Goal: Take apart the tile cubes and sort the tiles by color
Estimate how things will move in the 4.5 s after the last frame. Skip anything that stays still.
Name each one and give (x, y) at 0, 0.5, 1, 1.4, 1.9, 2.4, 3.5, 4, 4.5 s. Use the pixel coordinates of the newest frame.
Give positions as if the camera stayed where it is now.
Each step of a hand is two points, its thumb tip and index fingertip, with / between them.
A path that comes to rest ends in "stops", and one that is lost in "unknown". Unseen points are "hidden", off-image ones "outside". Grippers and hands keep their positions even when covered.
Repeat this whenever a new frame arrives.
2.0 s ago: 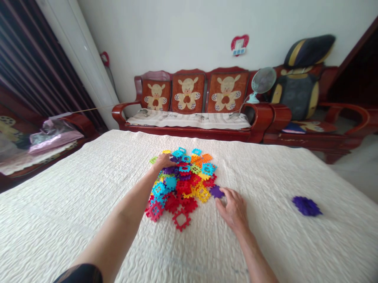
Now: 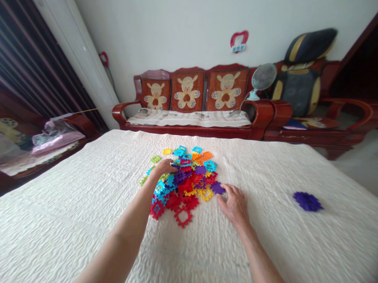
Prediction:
left hand: (177, 171)/(174, 162) (173, 162)/(176, 154) (185, 164)/(183, 159) (189, 179)/(189, 168) (185, 176)/(189, 171) (209, 176)/(209, 170) (187, 170)/(192, 165) (181, 168)/(185, 168) (182, 171)/(186, 172)

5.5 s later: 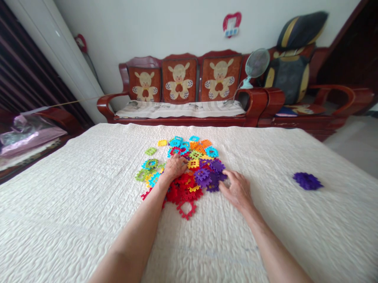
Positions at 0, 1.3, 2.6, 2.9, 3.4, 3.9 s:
left hand: (185, 164)/(186, 162) (183, 158)/(183, 146) (167, 178)/(167, 176) (167, 176)/(170, 170) (187, 156)/(186, 150) (160, 186)/(167, 176)

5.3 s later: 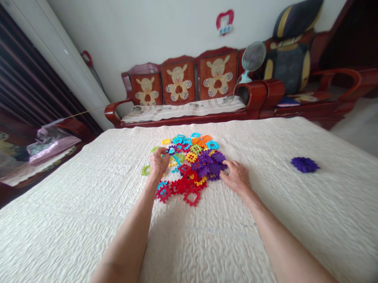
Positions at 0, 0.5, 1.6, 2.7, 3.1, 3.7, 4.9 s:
purple tile with square opening: hidden hidden hidden hidden (213, 161) (232, 159) (231, 168)
light blue window tile: (175, 158) (158, 169) stops
left hand: (167, 155)/(168, 151) (191, 157)/(193, 154) (189, 155)/(191, 157) (196, 157)/(198, 158) (206, 159)/(208, 161) (198, 157)/(201, 155) (194, 157)/(196, 156)
right hand: (222, 170)/(222, 163) (222, 170)/(221, 163) (218, 173)/(210, 166) (222, 167)/(220, 160) (218, 166)/(216, 160) (236, 162)/(231, 159) (232, 173)/(228, 162)

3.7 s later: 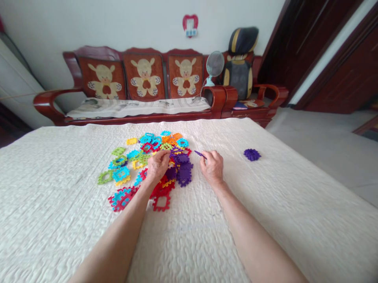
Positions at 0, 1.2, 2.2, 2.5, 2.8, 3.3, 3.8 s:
purple tile with square opening: (200, 155) (200, 163) (259, 153) (255, 151) (254, 153) stops
right hand: (203, 157)/(200, 154) (200, 168)/(197, 157) (257, 153)/(261, 147) (253, 153)/(257, 148) (251, 154)/(255, 149) (247, 155)/(255, 149) (247, 157)/(256, 149)

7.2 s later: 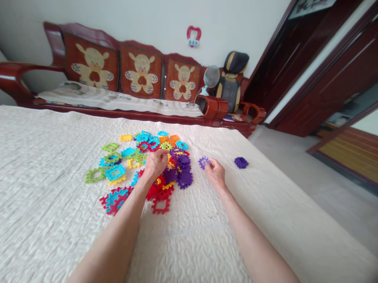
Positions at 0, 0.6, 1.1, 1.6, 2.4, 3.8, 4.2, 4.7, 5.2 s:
purple window tile: (204, 163) (207, 168) (208, 167) (208, 166) (213, 165) (244, 160) stops
left hand: (165, 155)/(169, 153) (183, 179)/(189, 178) (187, 184)/(190, 182) (189, 180)/(192, 179) (191, 174)/(195, 172) (191, 175)/(194, 172) (190, 175)/(196, 172) (182, 159)/(188, 155) (166, 163)/(165, 158)
right hand: (205, 163)/(204, 159) (209, 171)/(205, 163) (208, 172)/(206, 162) (207, 171)/(207, 162) (209, 171)/(212, 161) (237, 164)/(244, 158) (238, 163)/(247, 156) (232, 159)/(235, 151) (192, 172)/(189, 159)

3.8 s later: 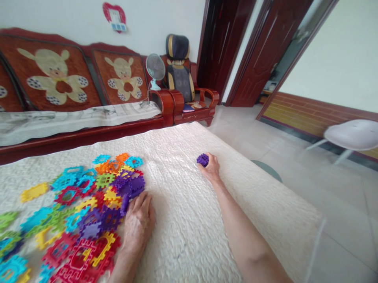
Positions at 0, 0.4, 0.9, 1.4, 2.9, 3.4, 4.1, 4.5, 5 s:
purple window tile: hidden hidden hidden (126, 190) (155, 187) (197, 154) (203, 159) stops
left hand: (148, 204)/(152, 197) (147, 205)/(154, 197) (124, 198)/(132, 187) (106, 208)/(106, 199) (104, 200)/(106, 196) stops
right hand: (199, 164)/(204, 154) (199, 163)/(206, 151) (190, 165)/(190, 155) (144, 206)/(134, 193) (159, 193)/(150, 181) (194, 158)/(195, 150) (203, 160)/(204, 154) (199, 159)/(202, 151) (151, 181)/(144, 178)

